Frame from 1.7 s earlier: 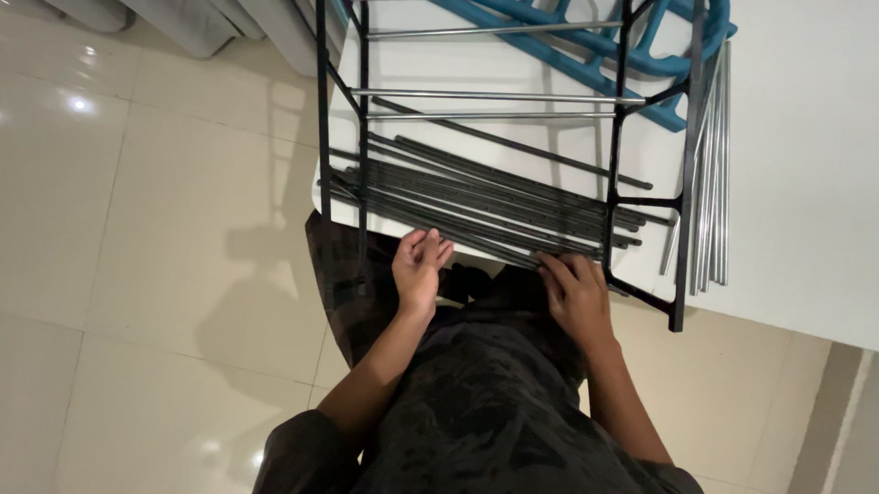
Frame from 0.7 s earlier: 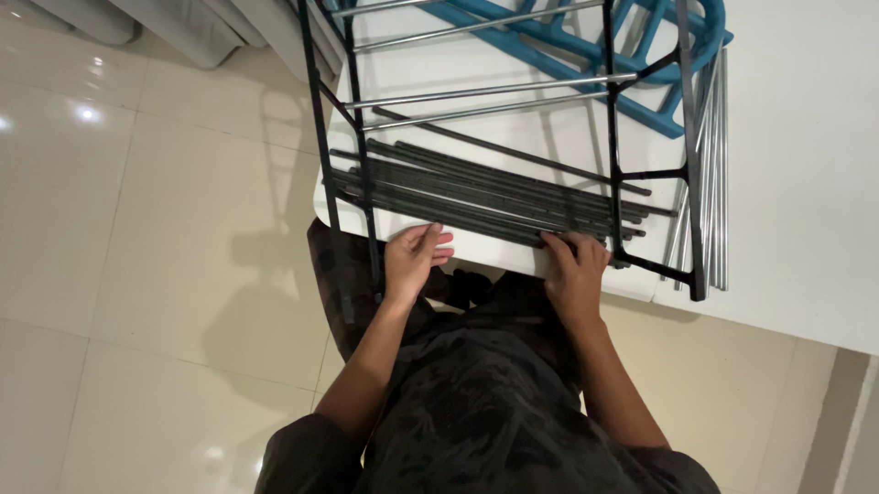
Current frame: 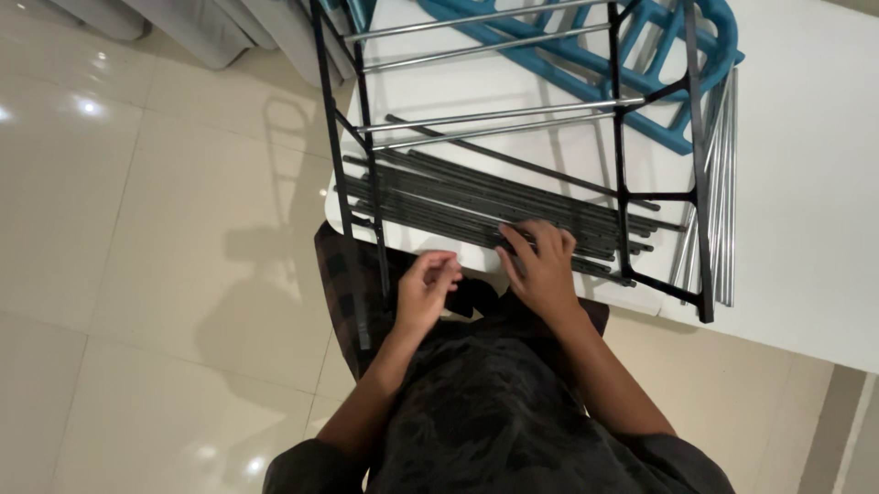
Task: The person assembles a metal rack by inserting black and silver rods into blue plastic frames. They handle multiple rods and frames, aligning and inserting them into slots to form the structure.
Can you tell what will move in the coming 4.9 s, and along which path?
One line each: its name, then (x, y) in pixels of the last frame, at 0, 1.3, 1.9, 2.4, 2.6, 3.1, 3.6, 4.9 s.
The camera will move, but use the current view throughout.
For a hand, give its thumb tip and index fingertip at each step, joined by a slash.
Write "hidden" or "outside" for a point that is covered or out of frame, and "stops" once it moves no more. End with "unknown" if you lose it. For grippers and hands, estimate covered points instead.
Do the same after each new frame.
black plastic side frame: (354, 154) (335, 157) (376, 151) (386, 150) (388, 146) (385, 151) (378, 150) (414, 163)
black plastic side frame: (659, 140) (659, 140) (659, 140) (659, 140) (692, 115) (687, 123) stops
silver metal rod: (500, 115) (499, 111) (518, 125) (510, 129) (515, 113) (514, 122) (510, 122) (503, 121)
left hand: (453, 263)/(455, 255) (370, 263)/(389, 261) (396, 254)/(412, 251) (405, 250)/(419, 246) (404, 250)/(418, 245) (404, 250)/(419, 245) (400, 246)/(417, 246) (607, 120)/(609, 94)
right hand: (499, 250)/(502, 226) (345, 143)/(350, 128) (400, 162)/(407, 145) (571, 126)/(583, 112) (615, 105)/(614, 101) (625, 109)/(612, 106) (626, 112)/(619, 107) (628, 124)/(637, 111)

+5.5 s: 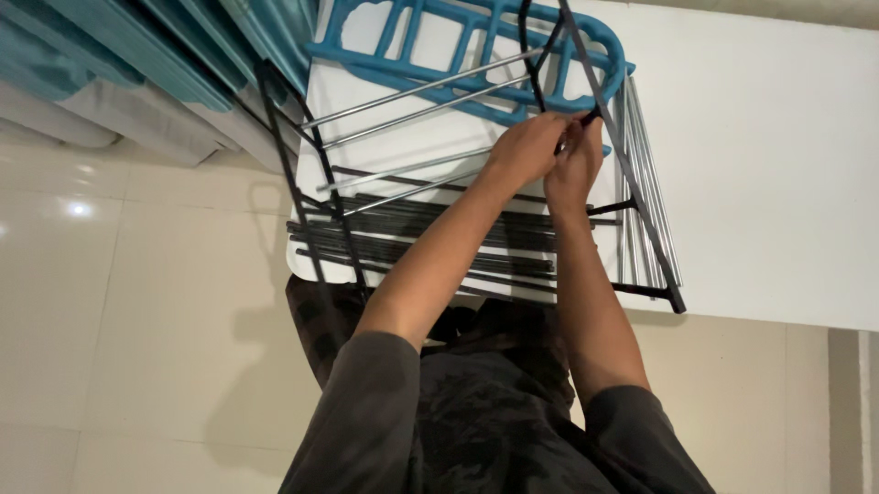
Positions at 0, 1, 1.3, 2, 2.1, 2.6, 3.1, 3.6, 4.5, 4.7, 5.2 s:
black plastic side frame: (319, 217) (319, 217) (319, 217) (319, 217) (319, 217) (317, 230) (297, 228) (287, 227) (281, 224) (293, 233) (321, 201)
black plastic side frame: (597, 148) (620, 190) (607, 162) (607, 162) (607, 162) (607, 162) (607, 162) (607, 162) (607, 162) (607, 162) (616, 169)
silver metal rod: (446, 159) hidden hidden (659, 160) (660, 159) (662, 162) hidden hidden hidden hidden hidden
left hand: (551, 146)/(571, 121) (691, 27)/(697, 41) unknown
right hand: (570, 123)/(562, 122) (517, 203)/(526, 179) (669, 236)/(679, 209) (691, 238)/(694, 231) (691, 236)/(694, 228) (687, 241)/(692, 231) (765, 211)/(750, 197) (368, 236)/(360, 213) (394, 230)/(386, 212) (472, 196)/(466, 182) (580, 159)/(597, 143)

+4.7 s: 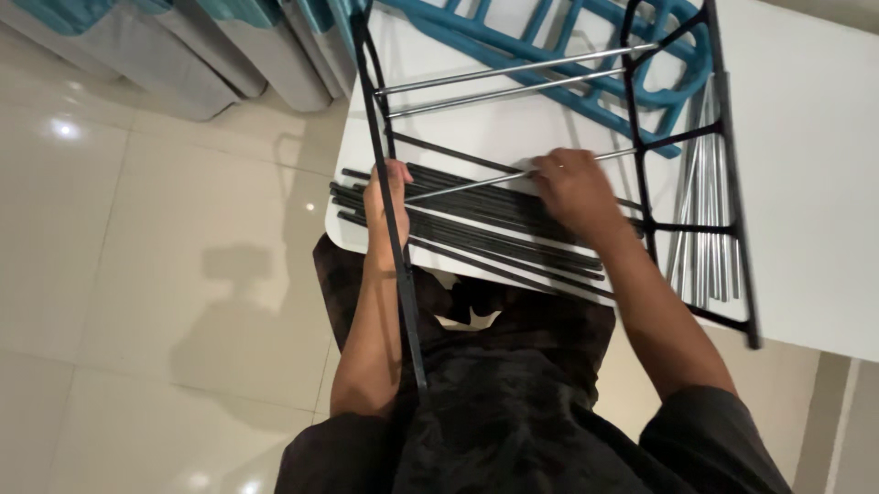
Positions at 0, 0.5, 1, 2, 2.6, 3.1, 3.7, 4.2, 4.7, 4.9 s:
black plastic side frame: (390, 199) (405, 177) stops
black plastic side frame: (683, 165) (691, 170) (681, 182) (683, 195) (676, 188) stops
silver metal rod: (519, 176) (537, 172) (537, 172) (504, 185) (558, 191) (767, 292) (825, 101) (740, 149) (741, 163) (741, 163)
left hand: (397, 164)/(408, 170) (263, 309)/(257, 293) (599, 297)/(607, 294) (583, 187)/(609, 173) (673, 182)/(714, 156) (762, 303)/(802, 254) (518, 267)/(525, 255) (485, 251)/(492, 243) (486, 250)/(495, 245) (493, 249)/(501, 245)
right hand: (537, 179)/(533, 164) (651, 154)/(672, 140) (641, 162)/(636, 163) (647, 172)/(642, 167) (613, 186)/(642, 165) (577, 251)/(573, 233) (774, 217)/(780, 202) (731, 217)/(734, 202) (758, 202)/(758, 187) (778, 162)/(770, 149)

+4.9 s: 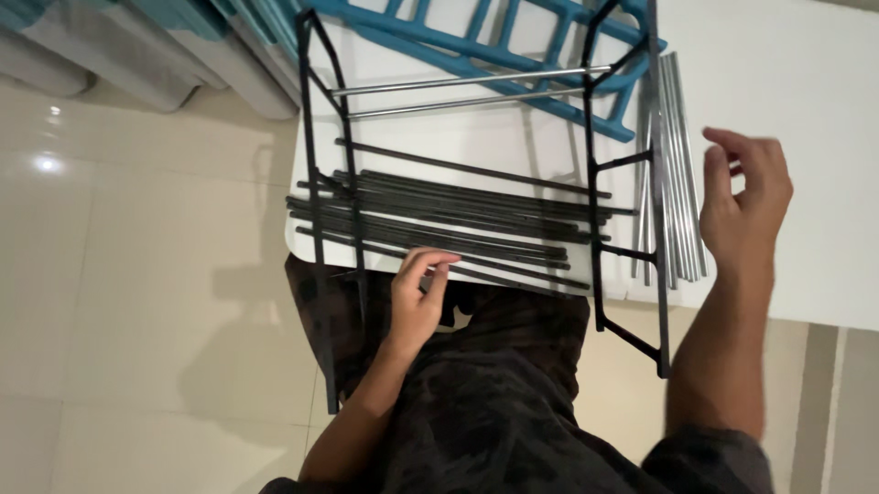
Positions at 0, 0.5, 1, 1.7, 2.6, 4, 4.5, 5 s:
black plastic side frame: (334, 203) (334, 203) (337, 212) (311, 211) (368, 226) stops
silver metal rod: (470, 80) (465, 80) (448, 86) (459, 85) (470, 85) (650, 35) (826, 39) (694, 143)
left hand: (447, 262)/(454, 257) (380, 328)/(388, 326) (318, 151)/(305, 118) (295, 129)/(263, 84) (597, 74)/(617, 52) unknown
right hand: (711, 151)/(703, 140) (403, 103)/(398, 76) (332, 103)/(340, 99) (499, 77)/(500, 47) (619, 62)/(610, 54) (681, 143)/(661, 98) (804, 120)/(797, 106) (675, 206)/(683, 195)

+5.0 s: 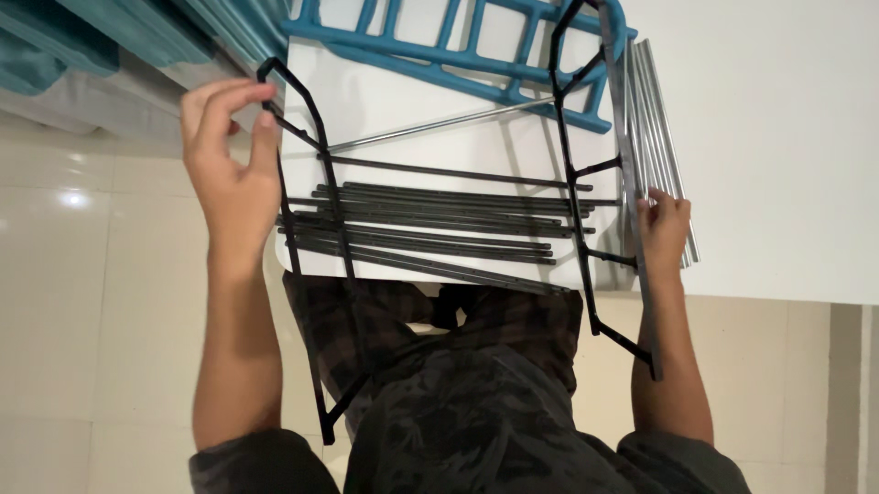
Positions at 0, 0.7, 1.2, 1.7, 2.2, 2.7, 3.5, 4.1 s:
black plastic side frame: (316, 244) (316, 244) (299, 255) (299, 250) (298, 249) (281, 249) (332, 228) (382, 212)
silver metal rod: (442, 123) (442, 123) (440, 123) (454, 118) (459, 121) (452, 132) (444, 122) (432, 138)
left hand: (268, 114)/(270, 102) (282, 154)/(286, 137) (277, 169)/(263, 135) (284, 177)/(251, 138) (284, 181)/(255, 145) (260, 178)/(226, 143) (254, 172)/(234, 143) (320, 165)/(300, 150)
right hand: (643, 202)/(651, 190) (652, 164)/(658, 146) (419, 147)/(412, 120) (354, 154)/(348, 137) (323, 161)/(326, 151) (307, 157)/(314, 151) (300, 142)/(304, 133) (294, 163)/(290, 150)

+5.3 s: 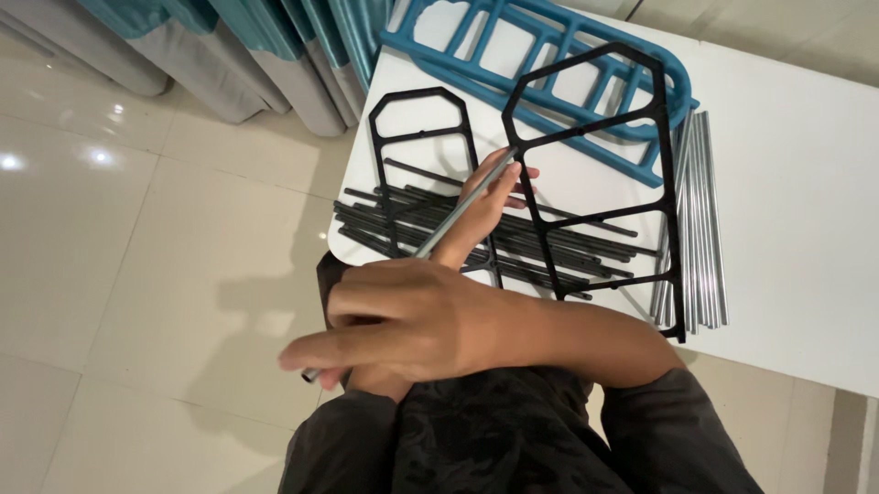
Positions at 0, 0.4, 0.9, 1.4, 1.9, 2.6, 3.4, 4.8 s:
black plastic side frame: (604, 199) (609, 174) (572, 187) (570, 208) (577, 232) (568, 212) (520, 212) (488, 190)
silver metal rod: (442, 231) (458, 220) (566, 93) (563, 101) (565, 106) (574, 114) (779, 134) (700, 202)
left hand: (516, 168)/(522, 153) (501, 165)/(500, 155) (481, 190)/(470, 173) (486, 215)/(473, 191) (480, 215)/(481, 200) (483, 214)/(474, 200) (399, 217)/(392, 201) (376, 174)/(379, 152)
right hand: (324, 393)/(286, 359) (426, 344)/(361, 298) (457, 159)/(453, 151) (481, 181)/(479, 189) (486, 200)/(474, 207) (492, 197)/(481, 193) (732, 223)/(740, 205) (671, 252)/(670, 236)

